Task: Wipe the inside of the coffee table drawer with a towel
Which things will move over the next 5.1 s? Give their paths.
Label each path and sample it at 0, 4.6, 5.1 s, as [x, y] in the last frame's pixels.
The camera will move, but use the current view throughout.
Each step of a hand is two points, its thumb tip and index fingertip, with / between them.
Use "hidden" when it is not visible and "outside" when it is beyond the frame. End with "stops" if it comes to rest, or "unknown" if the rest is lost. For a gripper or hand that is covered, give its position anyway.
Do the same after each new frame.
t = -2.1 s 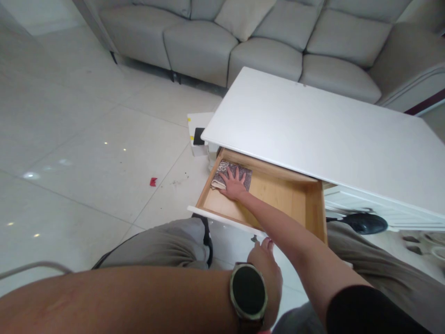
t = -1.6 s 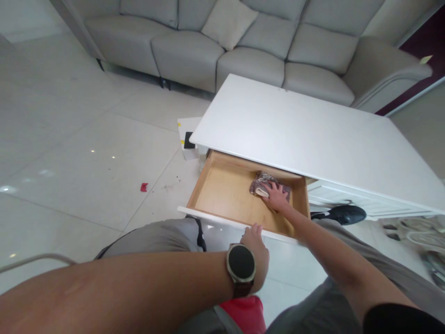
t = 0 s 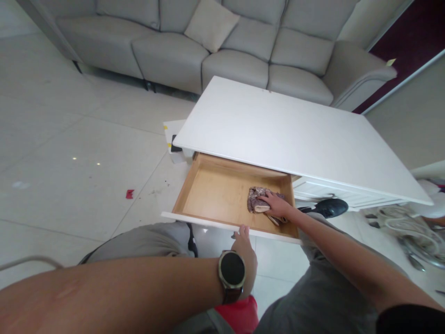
patterned brown towel: [266, 203] [212, 191] [214, 173]
left hand: [239, 248]/[249, 228] [251, 251]/[261, 232] [251, 250]/[257, 234]
right hand: [264, 211]/[257, 197] [219, 204]/[207, 185] [216, 178]/[208, 177]

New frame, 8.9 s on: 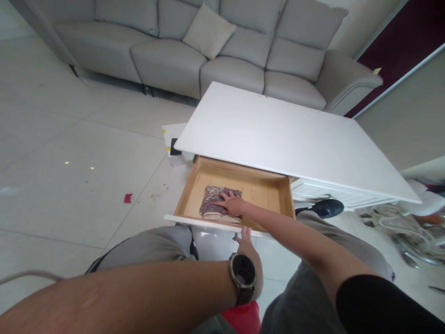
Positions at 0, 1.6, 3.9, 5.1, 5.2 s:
patterned brown towel: [220, 203] [293, 219] [283, 201] [281, 193] [281, 194]
white-fronted wooden drawer: [235, 199] [235, 190] [240, 186] stops
left hand: [248, 250]/[254, 232] [245, 229]/[254, 220] [199, 185]/[189, 182] [199, 183]/[191, 178] [199, 182]/[191, 178]
right hand: [222, 213]/[211, 203] [303, 222]/[287, 207] [275, 207]/[276, 191] [270, 200]/[275, 185] [270, 200]/[275, 185]

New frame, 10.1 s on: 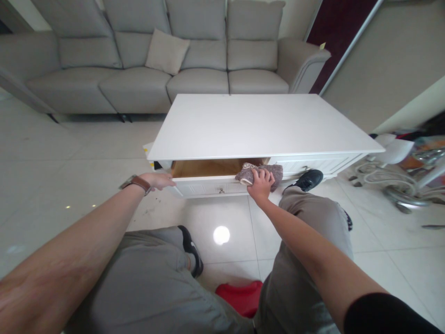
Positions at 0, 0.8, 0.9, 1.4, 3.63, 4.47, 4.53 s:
patterned brown towel: [259, 174] [259, 174] [259, 174] [260, 174] [182, 197] [240, 179] [237, 179]
left hand: [177, 185]/[175, 182] [178, 185]/[175, 182] [177, 185]/[175, 182] [178, 185]/[175, 181] [165, 173]/[166, 170] [180, 181]/[179, 182] [181, 181]/[179, 183]
right hand: [252, 184]/[253, 170] [251, 184]/[252, 170] [251, 184]/[252, 170] [251, 184]/[252, 170] [182, 217]/[182, 217] [251, 189]/[232, 181] [245, 189]/[227, 178]

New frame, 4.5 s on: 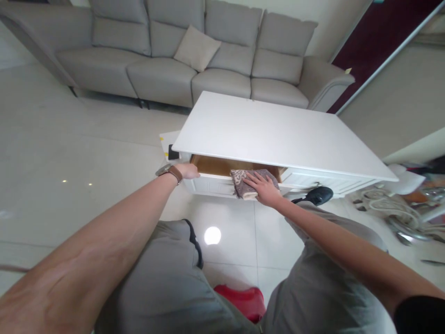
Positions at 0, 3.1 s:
patterned brown towel: [253, 183] [214, 202]
right hand: [259, 194]/[243, 180] [215, 196]/[213, 196]

